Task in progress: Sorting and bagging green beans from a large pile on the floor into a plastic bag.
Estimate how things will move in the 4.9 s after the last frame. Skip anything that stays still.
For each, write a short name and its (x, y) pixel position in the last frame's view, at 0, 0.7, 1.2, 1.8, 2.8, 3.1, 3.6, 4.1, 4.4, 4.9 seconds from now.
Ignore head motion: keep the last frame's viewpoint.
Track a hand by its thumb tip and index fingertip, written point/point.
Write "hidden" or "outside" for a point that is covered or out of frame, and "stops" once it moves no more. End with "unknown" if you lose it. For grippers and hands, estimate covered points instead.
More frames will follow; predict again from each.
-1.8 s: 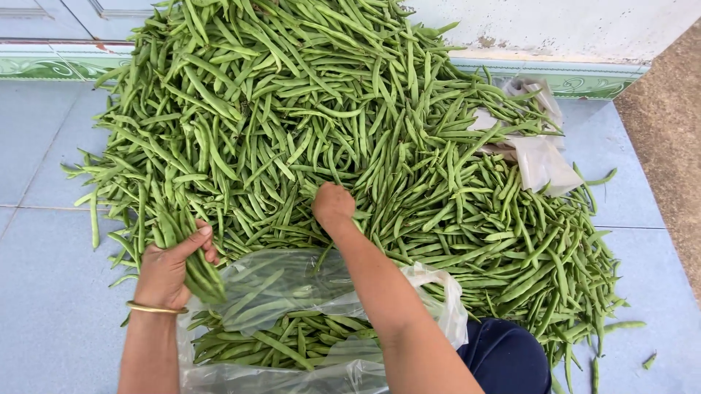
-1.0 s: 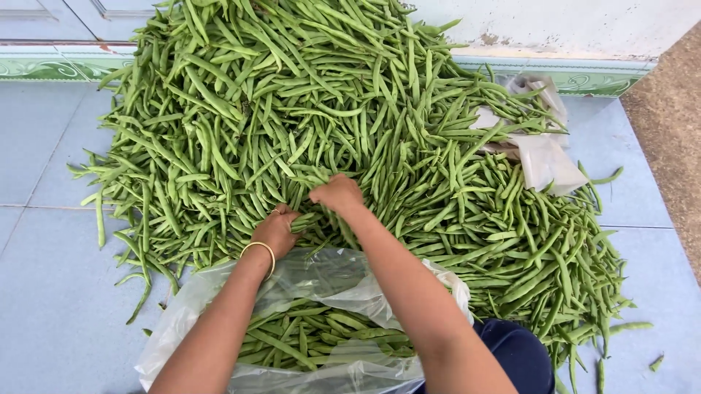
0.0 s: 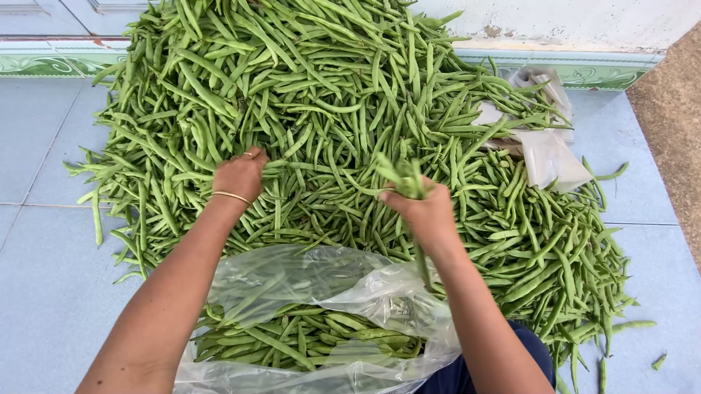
clear plastic bag of beans: (315, 323) (315, 323) (315, 323) (298, 351) (300, 384) (304, 361) (303, 367) stops
bunch of green beans: (250, 167) (273, 287) (283, 353) (338, 359) hidden hidden hidden hidden hidden hidden
bunch of green beans: (410, 197) (298, 261) hidden hidden hidden hidden hidden hidden hidden hidden
bunch of green beans: hidden hidden hidden hidden hidden hidden hidden (539, 278) (538, 266) (615, 277)
left hand: (250, 175)/(263, 163) (277, 252)/(288, 239) (293, 325)/(303, 301) (330, 392)/(333, 359) (406, 288)/(385, 234) (397, 318)/(373, 264) outside (418, 268)/(416, 263) (429, 267)/(433, 263) (459, 257)/(460, 256)
right hand: (380, 201)/(389, 188) (252, 227)/(270, 215) (301, 286)/(339, 246) (457, 320)/(426, 308) (418, 373)/(397, 348) outside (494, 249)/(492, 256) (595, 277)/(597, 279) (514, 272)/(515, 256) (600, 271)/(591, 259)

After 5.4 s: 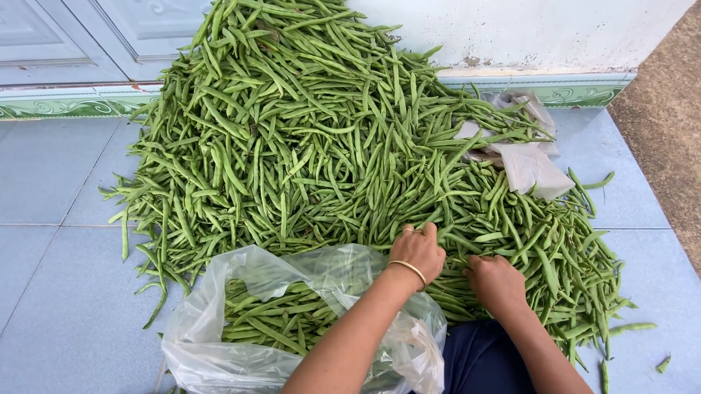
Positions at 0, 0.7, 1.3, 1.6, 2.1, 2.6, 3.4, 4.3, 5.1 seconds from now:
bunch of green beans: (487, 274) (494, 266) (447, 284) (455, 264) (463, 263) (475, 295) (580, 273) (501, 285) (552, 248)
bunch of green beans: hidden (397, 254) (383, 261) (408, 231) (387, 260) (382, 257) (420, 268) (432, 272) (456, 230)
left hand: (437, 249)/(428, 240) (419, 258)/(423, 250) (404, 259)/(404, 266) (414, 235)/(420, 225) (401, 266)/(401, 254) (398, 264)/(397, 263) (436, 272)/(444, 263) (442, 282)/(448, 273) (468, 236)/(459, 225)
right hand: (472, 274)/(475, 268) (480, 271)/(475, 261) (435, 291)/(428, 275) (448, 270)/(444, 258) (451, 271)/(448, 258) (462, 305)/(460, 288) (548, 274)/(545, 270) (500, 293)/(486, 276) (527, 257)/(532, 239)

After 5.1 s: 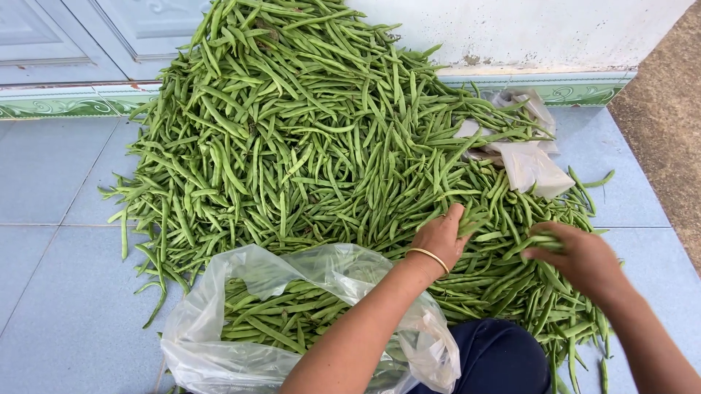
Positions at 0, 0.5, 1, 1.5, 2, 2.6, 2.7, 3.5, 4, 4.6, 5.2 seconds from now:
clear plastic bag of beans: (305, 321) (305, 321) (305, 321) (305, 321) (305, 321) (305, 321) (305, 321) (305, 321) (305, 321) (306, 326) (283, 325)
bunch of green beans: (550, 244) (606, 254) (531, 263) (577, 345) (592, 264) (574, 293) (579, 298) (552, 272) (548, 263) (540, 283) (338, 310)
bunch of green beans: (455, 227) (464, 232) (439, 200) (521, 313) (465, 241) (476, 253) (477, 255) (458, 256) (451, 220) (304, 280) (248, 308)
left hand: (466, 233)/(457, 221) (478, 235)/(468, 233) (452, 193)/(452, 195) (531, 349)/(518, 314) (489, 244)/(489, 258) (474, 264)/(469, 265) (474, 270)/(470, 270) (453, 263)/(453, 248) (468, 223)/(473, 214) (302, 295)/(315, 255) (264, 287)/(262, 266)
right hand: (525, 253)/(530, 235) (584, 247)/(591, 249) (504, 261)/(532, 265) (561, 329)/(542, 338) (577, 234)/(575, 247) (549, 277)/(554, 287) (557, 289)/(560, 296) (536, 275)/(535, 262) (542, 239)/(541, 244) (532, 258)/(531, 259) (315, 310)/(297, 286)

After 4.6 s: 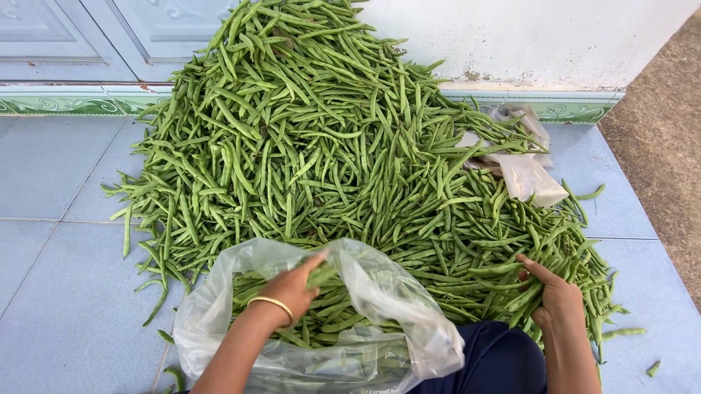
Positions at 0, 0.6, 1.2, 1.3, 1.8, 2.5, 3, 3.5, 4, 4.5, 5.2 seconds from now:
clear plastic bag of beans: (315, 321) (297, 316) (297, 316) (297, 316) (297, 316) (297, 316) (297, 320) (288, 322) (291, 324) (299, 325) (299, 325)
bunch of green beans: (539, 287) (349, 304) (341, 273) (335, 272) hidden hidden hidden hidden hidden hidden hidden
bunch of green beans: (310, 278) (252, 306) (278, 266) (278, 265) hidden hidden hidden hidden hidden hidden hidden
bunch of green beans: hidden hidden hidden hidden hidden hidden hidden (477, 253) (439, 237) (476, 288) (456, 268)
left hand: (308, 293)/(321, 254) (269, 285)/(267, 265) (268, 279)/(286, 253) (260, 278)/(283, 250) (225, 358)/(251, 278) (436, 297)/(444, 283) (383, 334)/(381, 338) (342, 363)/(339, 367) (347, 361)/(351, 364) (386, 316)/(393, 313) (93, 364)/(77, 365)
right hand: (531, 262)/(530, 263) (328, 302)/(309, 280) (354, 271)/(335, 258) (339, 283)/(329, 249) (320, 274)/(324, 233) (484, 271)/(481, 261) (494, 293)/(484, 290) (472, 260)/(466, 250) (426, 251)/(431, 250) (444, 294)/(435, 275) (450, 281)/(444, 277)

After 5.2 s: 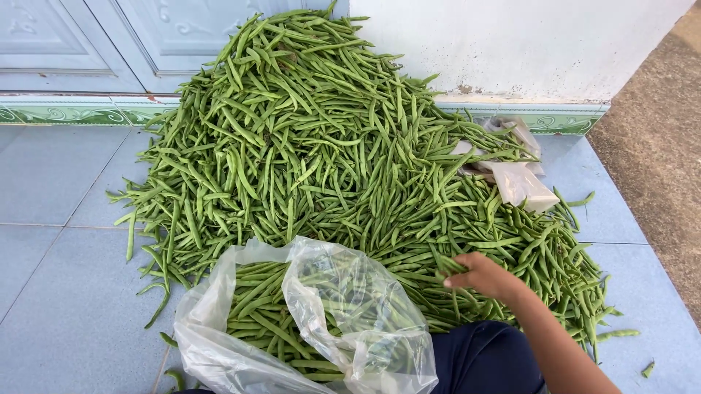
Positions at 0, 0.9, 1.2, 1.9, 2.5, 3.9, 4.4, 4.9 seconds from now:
bunch of green beans: (455, 268) (486, 285) (488, 301) (661, 289) (419, 264) (454, 244) (412, 265) (499, 251)
bunch of green beans: hidden hidden hidden hidden hidden hidden (376, 238) (392, 259)
left hand: (100, 362)/(84, 363) (469, 293)/(466, 277) (461, 304)/(453, 251) (559, 379)/(549, 386) (392, 282)/(383, 278) (375, 217)/(377, 228) (392, 210)/(384, 214) (399, 263)/(402, 262)
right hand: (449, 281)/(443, 277) (500, 257)/(486, 250) (500, 268)/(484, 263) outside/(692, 255) (410, 273)/(407, 267) (438, 244)/(436, 247) (414, 279)/(413, 265) (474, 256)/(481, 251)

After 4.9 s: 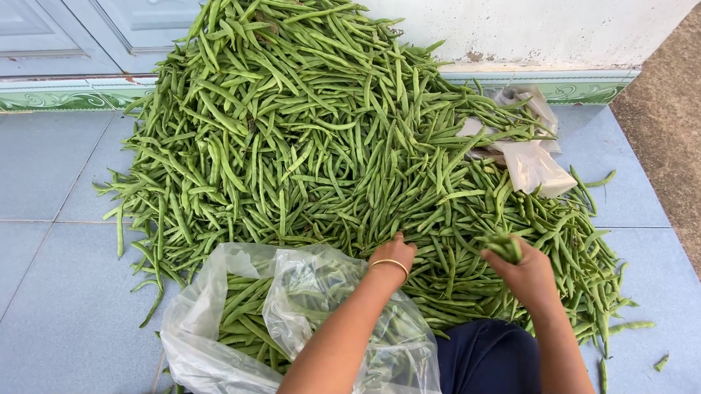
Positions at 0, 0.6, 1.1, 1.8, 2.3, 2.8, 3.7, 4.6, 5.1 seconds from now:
bunch of green beans: (506, 250) (448, 252) (474, 249) (525, 254) (436, 245) (484, 237) (561, 264) (555, 272) (447, 284)
bunch of green beans: (392, 252) (395, 224) (387, 242) (385, 237) (376, 200) (384, 260) (393, 238) (420, 263) (396, 221)
left hand: (399, 256)/(403, 254) (399, 230)/(403, 227) (392, 244)/(395, 233) (388, 237)/(400, 235) (385, 203)/(379, 201) (390, 260)/(390, 260) (399, 242)/(398, 236) (432, 255)/(435, 255) (412, 210)/(402, 216)
right hand: (479, 254)/(487, 248) (441, 261)/(430, 253) (463, 263)/(462, 242) (499, 262)/(500, 251) (429, 258)/(428, 243) (469, 250)/(475, 241) (535, 255)/(538, 242) (528, 273)/(532, 273) (440, 280)/(435, 276)

